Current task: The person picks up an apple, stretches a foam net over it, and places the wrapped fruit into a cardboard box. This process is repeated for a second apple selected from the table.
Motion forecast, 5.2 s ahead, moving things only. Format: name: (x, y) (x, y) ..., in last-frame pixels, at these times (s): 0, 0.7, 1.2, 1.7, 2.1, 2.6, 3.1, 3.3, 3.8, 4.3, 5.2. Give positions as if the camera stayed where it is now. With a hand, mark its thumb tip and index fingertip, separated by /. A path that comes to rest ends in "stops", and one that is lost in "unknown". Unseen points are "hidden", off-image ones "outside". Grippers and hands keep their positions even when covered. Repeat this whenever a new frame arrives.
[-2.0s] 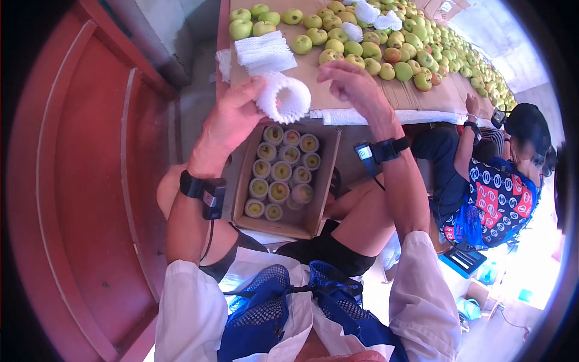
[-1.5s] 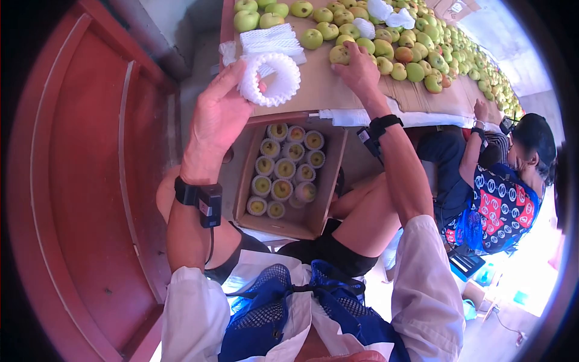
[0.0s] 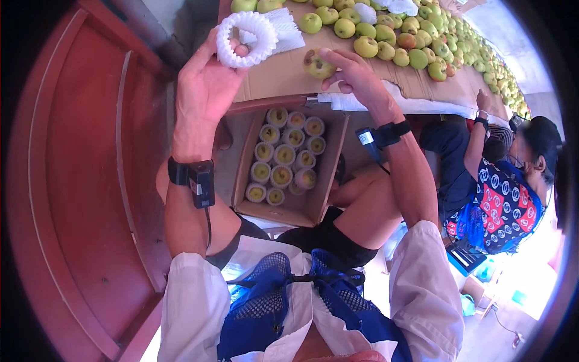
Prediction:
white foam net sleeve: (246, 40) (257, 42) (297, 55) (306, 64) (313, 72) (310, 73) (305, 73) (304, 75) (306, 75) (310, 74) (313, 67)
blemished yellow-green apple: (319, 63) (309, 69) (311, 71) (312, 74) (313, 77) (312, 74) (306, 73) (305, 74) (307, 72) (309, 71) (313, 63)
left hand: (210, 34)/(226, 32) (219, 38)/(235, 29) (266, 39)/(284, 36) (276, 48)/(293, 41) (283, 56)/(295, 53) (288, 59)/(292, 61) (285, 56)/(286, 62) (286, 59)/(285, 65) (281, 56)/(282, 59) (283, 59)/(286, 61) (281, 55)/(288, 53)
right hand: (327, 51)/(319, 60) (327, 52)/(323, 57) (323, 35)/(300, 44) (334, 44)/(314, 48) (336, 48)/(323, 51) (332, 56)/(323, 59) (319, 55)/(320, 62) (318, 57)/(320, 63) (326, 52)/(321, 59) (330, 48)/(326, 53) (337, 39)/(330, 43)

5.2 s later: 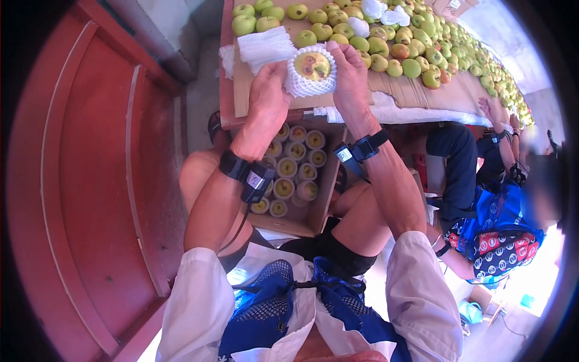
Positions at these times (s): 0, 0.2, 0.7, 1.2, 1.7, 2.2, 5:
white foam net sleeve: (312, 72) (312, 72) (317, 70) (315, 79) (317, 79) (305, 78) (277, 205)
blemished yellow-green apple: (312, 68) (312, 67) (316, 67) (313, 77) (316, 77) (304, 76) (278, 205)
left hand: (281, 62)/(288, 59) (282, 61)/(288, 60) (283, 59)/(292, 58) (307, 70)/(302, 61) (309, 68)/(314, 61) (299, 69)/(301, 60) (226, 104)/(226, 90)
right hand: (334, 44)/(328, 49) (336, 42)/(331, 48) (338, 40)/(332, 46) (327, 46)/(324, 52) (328, 45)/(325, 49) (328, 54)/(324, 56) (271, 213)/(276, 207)

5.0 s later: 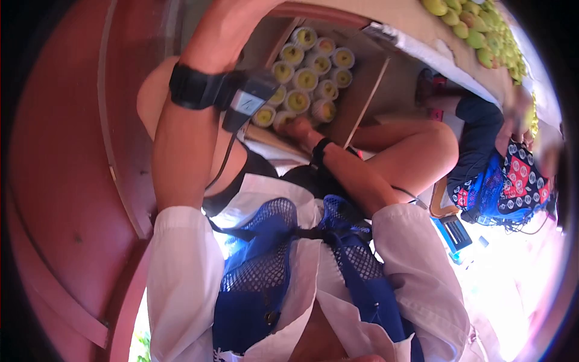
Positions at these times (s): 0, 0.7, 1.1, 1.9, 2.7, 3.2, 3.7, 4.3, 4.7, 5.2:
right hand: (276, 130)/(280, 125) (315, 50)/(314, 51) outside outside outside unknown

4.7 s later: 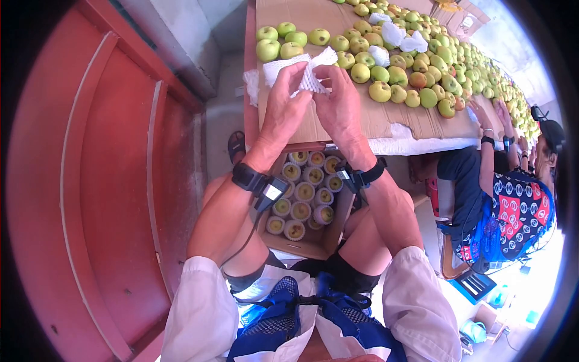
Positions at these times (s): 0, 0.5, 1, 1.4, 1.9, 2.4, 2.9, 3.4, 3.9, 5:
white foam net sleeve: (316, 72) (309, 81) (309, 85) (311, 87) (313, 86) (315, 90) (317, 89) (305, 92) (291, 86) (304, 89)
left hand: (310, 89)/(307, 63) (299, 80)/(305, 73) (291, 76)/(301, 65) (297, 87)/(301, 73) (294, 78)/(303, 70) (299, 87)/(300, 81) (304, 90)/(306, 88) (295, 91)/(300, 78) (282, 81)/(288, 67) (294, 87)/(303, 70)
right hand: (317, 91)/(319, 75) (321, 82)/(315, 83) (333, 75)/(320, 78) (340, 71)/(320, 71) (335, 73)/(318, 72) (330, 79)/(319, 83) (330, 77)/(326, 81) (329, 75)/(322, 81) (317, 87)/(310, 84) (318, 90)/(318, 86)

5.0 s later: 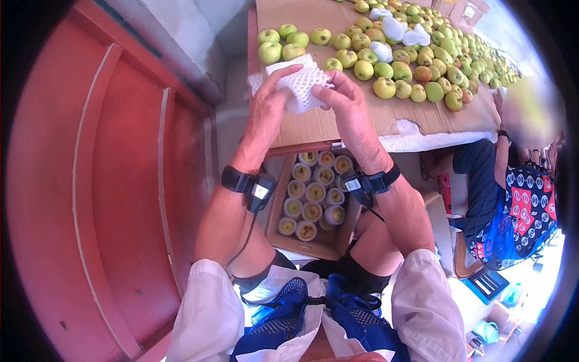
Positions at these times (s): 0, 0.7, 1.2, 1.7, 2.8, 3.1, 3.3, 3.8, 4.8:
white foam net sleeve: (303, 88) (322, 97) (295, 87) (290, 82) (286, 78) (284, 80) (285, 78) (282, 80) (288, 83)
yellow-green apple with brown spots: (385, 88) (385, 88) (383, 87) (370, 83) (346, 95) (340, 101) (332, 108) (323, 114) (337, 123)
left hand: (294, 86)/(302, 68) (299, 88)/(309, 78) (276, 84)/(285, 72) (269, 79)/(279, 67) (265, 75)/(277, 64) (263, 76)/(274, 64) (263, 75)/(274, 62) (260, 77)/(270, 64) (269, 80)/(278, 66)
right hand: (316, 88)/(316, 84) (337, 76)/(325, 73) (382, 84)/(396, 72) (377, 79)/(373, 76) (358, 90)/(343, 94) (341, 113)/(342, 87) (328, 124)/(334, 89) (315, 131)/(325, 92) (328, 136)/(341, 109)

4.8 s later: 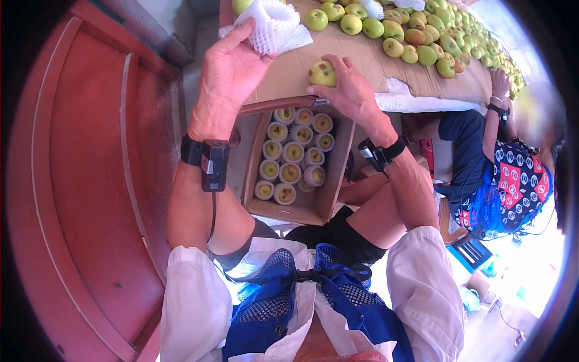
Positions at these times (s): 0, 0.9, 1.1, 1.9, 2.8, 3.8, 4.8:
white foam net sleeve: (270, 26) (329, 64) (335, 65) (330, 70) (325, 71) (334, 54) (327, 46)
yellow-green apple with brown spots: (323, 75) (331, 70) (333, 69) (332, 73) (327, 69) (335, 52) (328, 43)
left hand: (248, 21)/(259, 9) (302, 55)/(324, 40) (306, 57)/(324, 44) (310, 56)/(315, 56) (305, 54)/(308, 59) (301, 46)/(311, 44) (295, 42)/(308, 38)
right hand: (312, 90)/(327, 61) (352, 46)/(329, 51) (364, 47)/(343, 46) (345, 58)/(342, 65) (346, 54)/(340, 60) (359, 29)/(348, 30) (348, 15)/(339, 22)

